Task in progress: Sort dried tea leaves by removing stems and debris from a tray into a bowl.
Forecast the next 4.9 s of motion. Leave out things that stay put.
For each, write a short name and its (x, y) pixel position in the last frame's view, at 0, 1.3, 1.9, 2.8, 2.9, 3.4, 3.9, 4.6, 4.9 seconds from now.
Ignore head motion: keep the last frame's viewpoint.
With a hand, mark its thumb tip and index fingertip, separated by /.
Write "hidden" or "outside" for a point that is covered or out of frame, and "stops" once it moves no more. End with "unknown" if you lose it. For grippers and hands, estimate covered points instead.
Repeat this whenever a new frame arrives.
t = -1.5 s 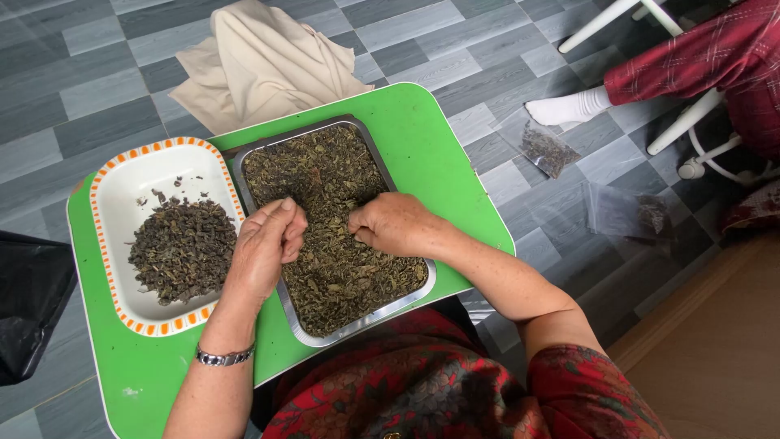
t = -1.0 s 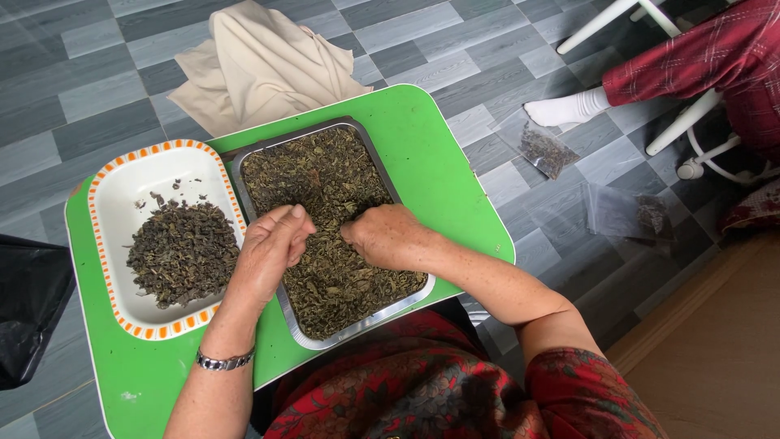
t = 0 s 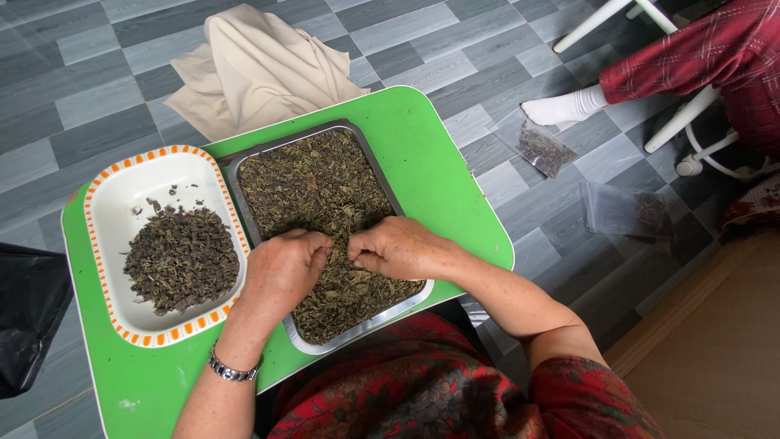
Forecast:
left hand: (322, 250)/(328, 250) (334, 244)/(342, 244) (311, 230)/(321, 226) (304, 220)/(315, 211) (306, 219)/(315, 211) (304, 218)/(313, 208) (330, 240)/(325, 225) (329, 230)/(325, 228) (326, 231)/(322, 227)
right hand: (356, 255)/(356, 262) (365, 240)/(369, 245) (364, 235)/(364, 239) (330, 267)/(337, 268) (334, 264)/(339, 267) (341, 232)/(338, 243) (338, 225)/(341, 234) (333, 222)/(334, 229) (331, 222)/(333, 228)

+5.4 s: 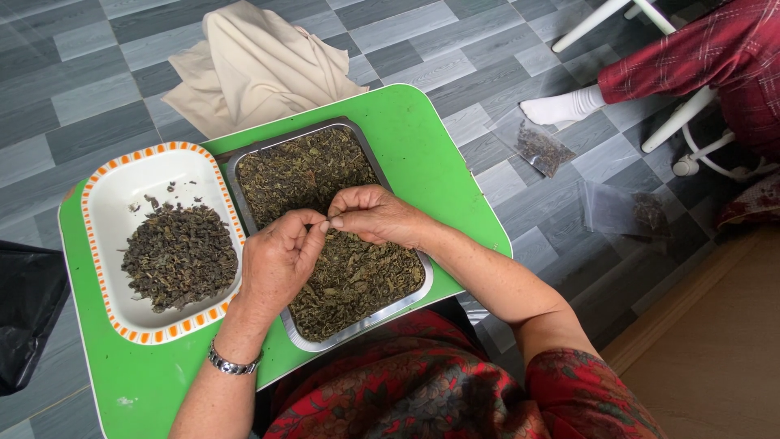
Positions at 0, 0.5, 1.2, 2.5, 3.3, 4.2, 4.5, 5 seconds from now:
left hand: (321, 222)/(320, 221) (273, 213)/(287, 211) (107, 208)/(110, 215) (236, 210)/(258, 205) (321, 231)/(317, 197) (330, 243)/(327, 237) (325, 231)/(324, 231) (303, 226)/(306, 223)
right hand: (330, 219)/(333, 223) (328, 210)/(331, 216) (125, 190)/(120, 190) (322, 200)/(321, 193) (329, 207)/(331, 198) (342, 232)/(350, 229) (340, 223)/(352, 229) (339, 215)/(338, 216)

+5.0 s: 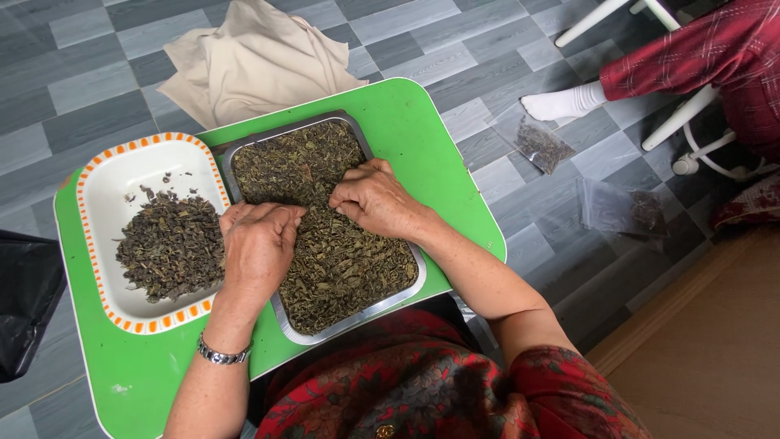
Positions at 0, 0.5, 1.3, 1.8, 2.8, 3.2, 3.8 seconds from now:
left hand: (300, 218)/(303, 215) (301, 216)/(305, 211) (305, 219)/(308, 213) (306, 220)/(310, 215) (271, 203)/(281, 202) (280, 193)/(288, 187) (301, 180)/(309, 171)
right hand: (336, 208)/(335, 208) (336, 236)/(332, 230) (340, 235)/(334, 229) (334, 221)/(327, 220) (346, 169)/(333, 167) (324, 160)/(318, 155) (323, 173)/(317, 168)

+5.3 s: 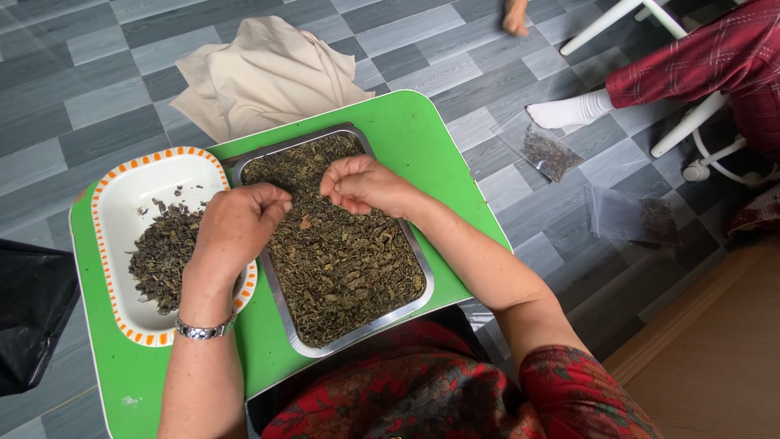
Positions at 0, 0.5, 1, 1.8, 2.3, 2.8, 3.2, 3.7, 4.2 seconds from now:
left hand: (281, 201)/(289, 199) (285, 217)/(300, 221) (307, 210)/(313, 203) (308, 212)/(307, 208) (301, 194)/(305, 199) (278, 183)/(287, 166) (299, 183)/(310, 175) (323, 220)/(324, 215) (317, 215)/(319, 214)
right hand: (336, 184)/(325, 190) (333, 204)/(326, 217) (331, 204)/(324, 202) (328, 211)/(323, 210) (334, 180)/(336, 185) (329, 218)/(322, 215) (329, 194)/(327, 195) (347, 170)/(340, 166) (361, 244)/(350, 251)

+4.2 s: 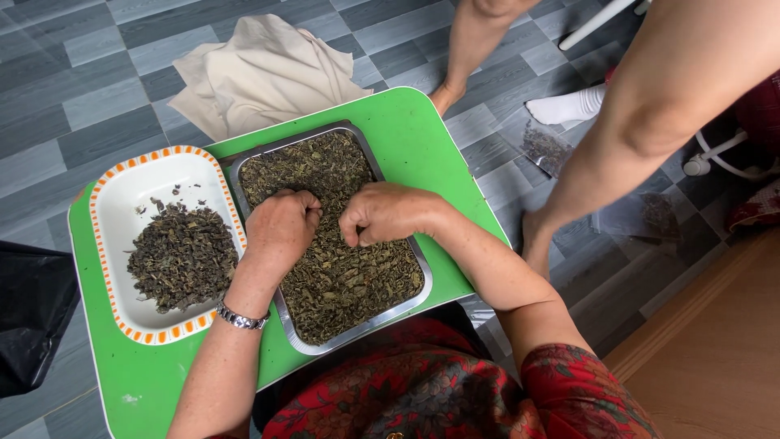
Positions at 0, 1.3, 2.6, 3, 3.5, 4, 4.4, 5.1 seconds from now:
left hand: (315, 213)/(317, 212) (293, 212)/(297, 208) (284, 224)/(287, 216) (283, 224)/(287, 222) (279, 219)/(281, 217) (271, 192)/(264, 184) (260, 179)/(281, 170) (300, 213)/(307, 209)
right hand: (359, 242)/(347, 249) (332, 198)/(328, 190) (307, 214)/(299, 209) (312, 209)/(310, 207) (310, 182)/(312, 190) (309, 199)/(300, 202) (307, 215)/(296, 210) (316, 173)/(315, 182)

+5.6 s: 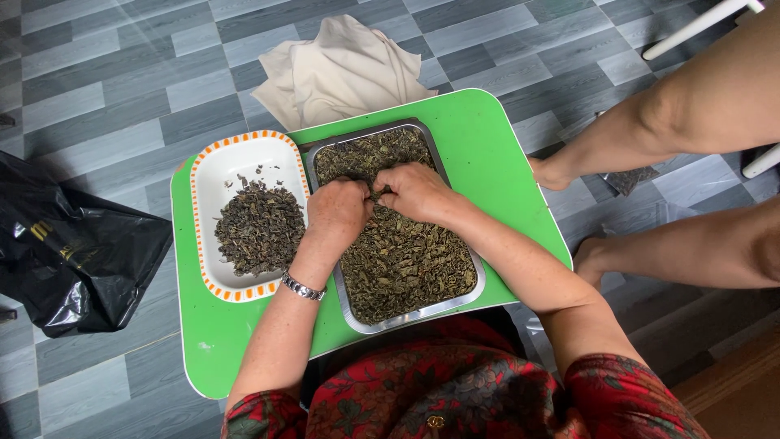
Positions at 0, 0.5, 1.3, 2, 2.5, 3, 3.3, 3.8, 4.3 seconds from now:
left hand: (368, 203)/(367, 200) (365, 201)/(366, 202) (355, 182)/(362, 185) (358, 184)/(359, 185) (360, 193)/(366, 193) (389, 203)/(383, 201) (381, 198)/(377, 199) (372, 177)/(380, 186) (370, 176)/(370, 195)
right hand: (382, 193)/(376, 194) (385, 193)/(383, 194) (389, 174)/(381, 172) (376, 202)/(379, 205) (383, 162)/(387, 170) (391, 175)/(385, 173) (397, 168)/(390, 170) stops

